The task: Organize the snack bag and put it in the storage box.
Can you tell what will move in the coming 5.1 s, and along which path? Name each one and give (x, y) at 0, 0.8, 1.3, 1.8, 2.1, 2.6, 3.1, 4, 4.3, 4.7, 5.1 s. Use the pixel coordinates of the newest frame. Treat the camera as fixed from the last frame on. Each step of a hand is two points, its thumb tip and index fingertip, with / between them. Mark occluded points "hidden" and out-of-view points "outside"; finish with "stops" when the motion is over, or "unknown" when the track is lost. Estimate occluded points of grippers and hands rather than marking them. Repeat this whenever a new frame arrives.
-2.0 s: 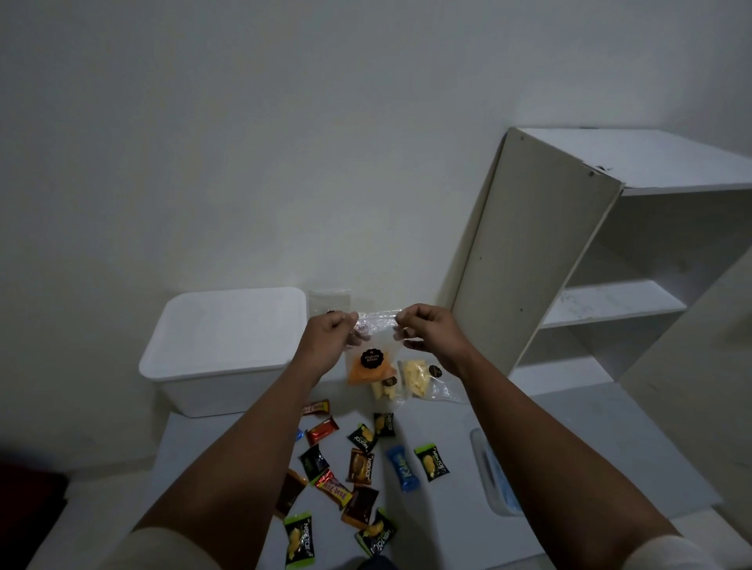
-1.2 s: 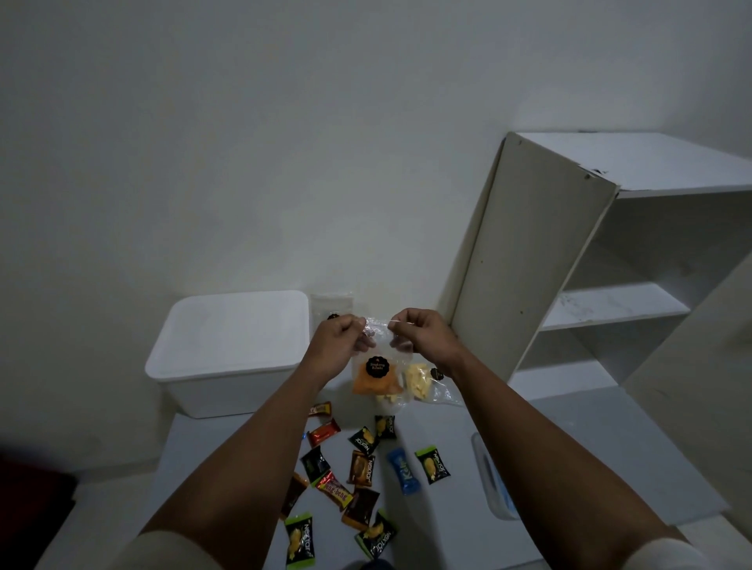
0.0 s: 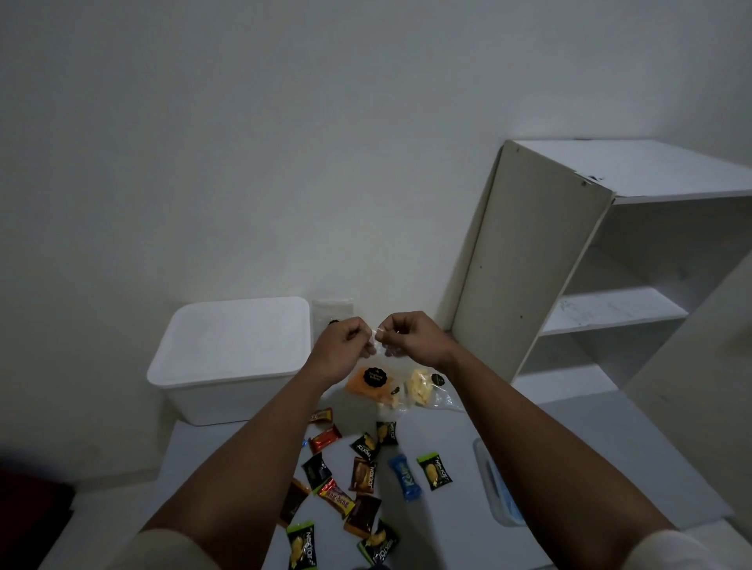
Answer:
clear zip bag of orange snack: (375, 374) (360, 368) (387, 362) (381, 360) (382, 355) (384, 363) (371, 365) (374, 370) (371, 375) (393, 380) (396, 348)
left hand: (365, 330)/(371, 344) (349, 328)/(353, 344) (378, 326)/(383, 335) (370, 331)/(380, 336) (378, 338)/(384, 342) (385, 332)/(381, 344) (365, 322)/(371, 336) (374, 337)/(373, 350) (371, 343)/(371, 351) (385, 343)/(395, 350) (388, 336)/(383, 334)
right hand: (378, 334)/(381, 342) (381, 341)/(386, 347) (380, 333)/(379, 341) (380, 339)/(377, 340) (387, 330)/(386, 341) (390, 335)/(389, 344) (380, 331)/(379, 338) (383, 351)/(379, 346) (385, 360)/(383, 355) (393, 364)/(387, 349) (414, 335)/(406, 335)

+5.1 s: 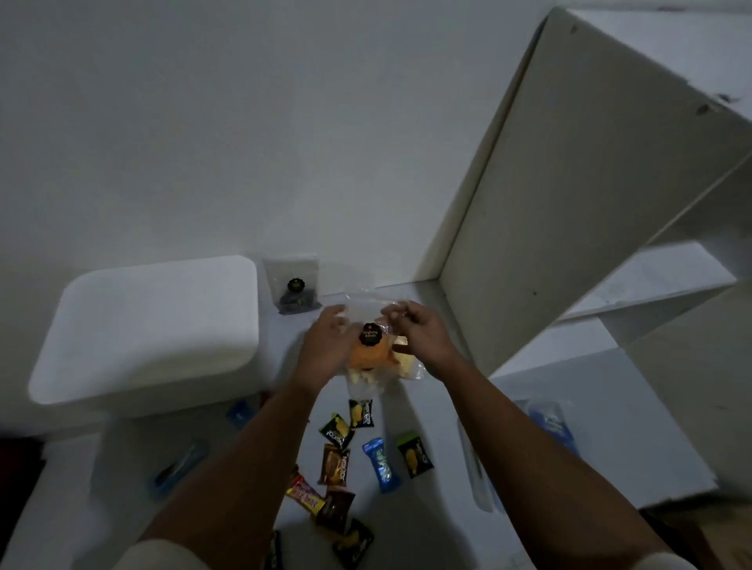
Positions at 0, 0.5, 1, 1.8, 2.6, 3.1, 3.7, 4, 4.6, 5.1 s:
clear zip bag of orange snack: (370, 336) (347, 263) (337, 274) (329, 293) stops
small zip bag of yellow sticks: (369, 378) (369, 378) (369, 378) (349, 347) (361, 379) (360, 380) (366, 360) (363, 370) (346, 396) (343, 366)
left hand: (360, 322)/(354, 315) (335, 280)/(339, 293) (322, 295)/(316, 301) (352, 353)/(352, 354) (330, 364)/(340, 363) (323, 374)/(337, 377) (349, 359)/(357, 366) (346, 353)/(361, 365) (339, 366)/(331, 387) (333, 365)/(319, 380)
right hand: (393, 317)/(382, 317) (360, 275)/(355, 273) (358, 291)/(359, 283) (358, 355)/(366, 351) (382, 340)/(385, 350) (404, 326)/(404, 343) (383, 324)/(380, 337) (361, 338)/(354, 349) (375, 354)/(376, 352) (365, 354)/(359, 330)

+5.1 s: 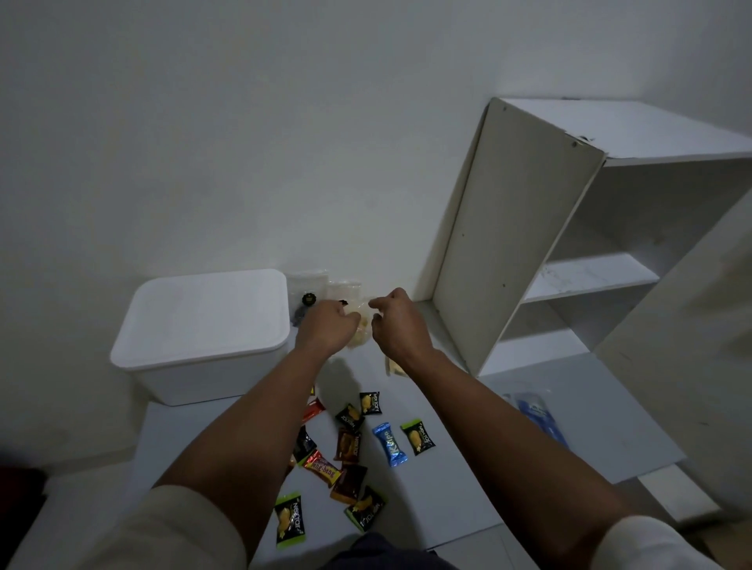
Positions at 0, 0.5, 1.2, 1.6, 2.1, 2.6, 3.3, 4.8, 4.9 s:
small zip bag of yellow sticks: (361, 323) (354, 344) (363, 351) (369, 357) (364, 352) (362, 352) (361, 348) (368, 357) (367, 355)
left hand: (355, 319)/(345, 328) (349, 305)/(359, 304) (352, 303)/(355, 313) (364, 311)/(368, 322) (360, 309)/(360, 321) (353, 309)/(357, 323) (345, 306)/(354, 316) (358, 314)/(367, 323) (354, 310)/(362, 324)
right hand: (377, 315)/(372, 301) (376, 313)/(362, 312) (377, 311)/(385, 308) (374, 316)/(377, 322) (373, 315)/(377, 320) (375, 314)/(378, 319) (387, 309)/(389, 315) (380, 318)/(380, 324) (380, 315)/(382, 322)

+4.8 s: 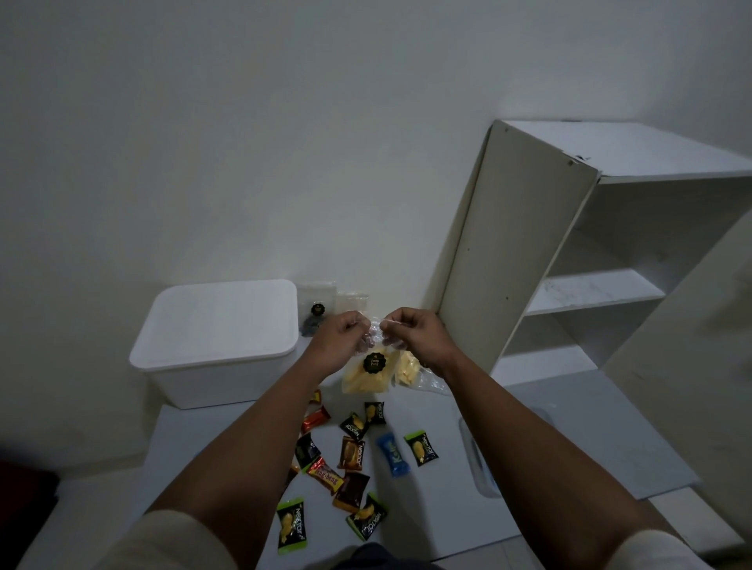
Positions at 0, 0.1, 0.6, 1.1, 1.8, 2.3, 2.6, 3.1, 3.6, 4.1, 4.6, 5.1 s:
small zip bag of yellow sticks: (371, 363) (370, 361) (368, 363) (371, 348) (368, 349) (365, 349) (365, 334) (387, 345) (404, 344) (390, 314) (380, 307) (378, 309)
left hand: (363, 321)/(371, 331) (359, 317)/(367, 331) (366, 318)/(363, 319) (359, 318)/(364, 326) (360, 325)/(365, 335) (358, 321)/(364, 332) (358, 315)/(363, 328) (387, 341)/(381, 349) (400, 329)/(403, 338) (390, 320)/(382, 324) (372, 323)/(375, 316) (402, 363)/(397, 358)
right hand: (383, 326)/(384, 331) (383, 323)/(386, 329) (381, 327)/(387, 335) (373, 324)/(369, 329) (375, 324)/(373, 331) (376, 328)/(373, 332) (374, 332)/(371, 333) (400, 347)/(396, 353) (402, 350)/(399, 343) (403, 308)/(397, 305) (389, 307)/(386, 303) (444, 366)/(457, 364)

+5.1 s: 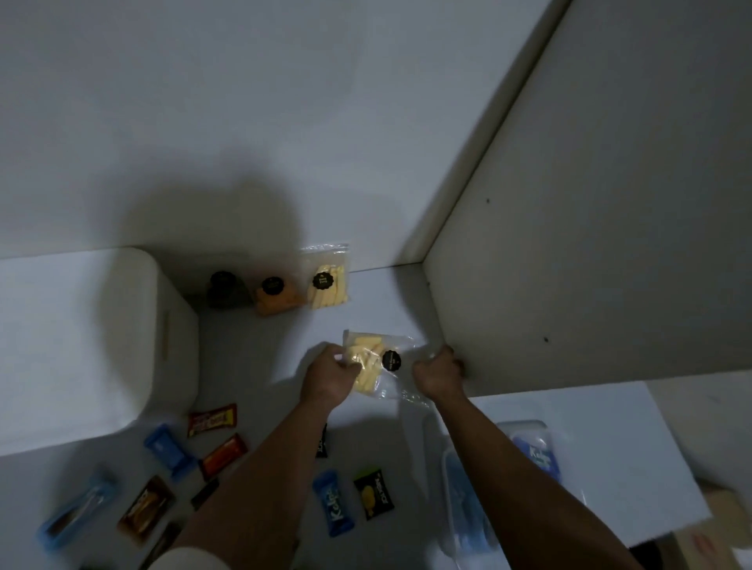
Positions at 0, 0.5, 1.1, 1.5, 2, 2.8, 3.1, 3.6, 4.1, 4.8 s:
large zip bag of yellow sticks: (385, 364) (367, 372) (298, 471) (299, 462) (273, 473) (254, 532) (259, 539) (260, 534) (250, 539) (256, 529)
left hand: (357, 367)/(350, 359) (333, 392)/(328, 378) (301, 448)/(295, 472) (253, 499)/(217, 547) (229, 472)/(241, 430) (209, 496)/(201, 533) (229, 503)/(227, 530) (225, 501)/(223, 523) (222, 516)/(233, 535) (205, 506)/(209, 528)
right hand: (419, 366)/(438, 353) (409, 374)/(415, 376) (296, 481)/(309, 443) (340, 460)/(335, 421) (299, 471)/(275, 464) (260, 543)/(272, 495) (253, 528)/(269, 525) (257, 527)/(274, 536) (261, 527)/(275, 541) (294, 533)/(306, 528)

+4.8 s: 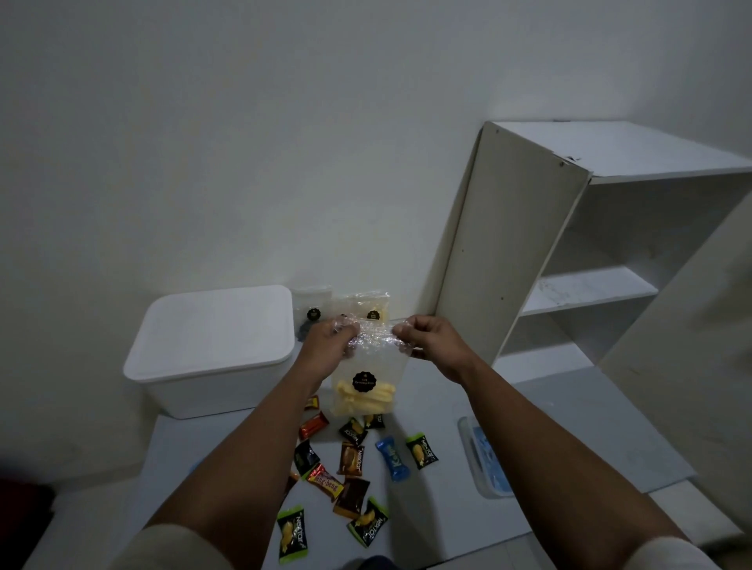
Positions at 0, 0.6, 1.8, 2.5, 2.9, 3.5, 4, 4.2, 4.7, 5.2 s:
large zip bag of yellow sticks: (368, 370) (366, 368) (364, 381) (370, 384) (368, 389) (364, 387) (360, 386) (363, 385) (360, 385) (373, 377)
left hand: (357, 325)/(359, 333) (353, 324)/(357, 330) (358, 331)/(364, 344) (368, 339)/(371, 350) (369, 338)/(367, 355) (364, 334)/(363, 351) (348, 331)/(354, 344) (354, 324)/(338, 332) (353, 339)/(363, 345) (371, 348)/(374, 358)
right hand: (395, 331)/(398, 339) (401, 326)/(405, 335) (395, 344)/(394, 348) (388, 350)/(390, 354) (382, 351)/(383, 356) (382, 351)/(394, 362) (387, 355)/(391, 369) (386, 355)/(388, 366) (363, 347)/(364, 351) (385, 347)/(383, 357)

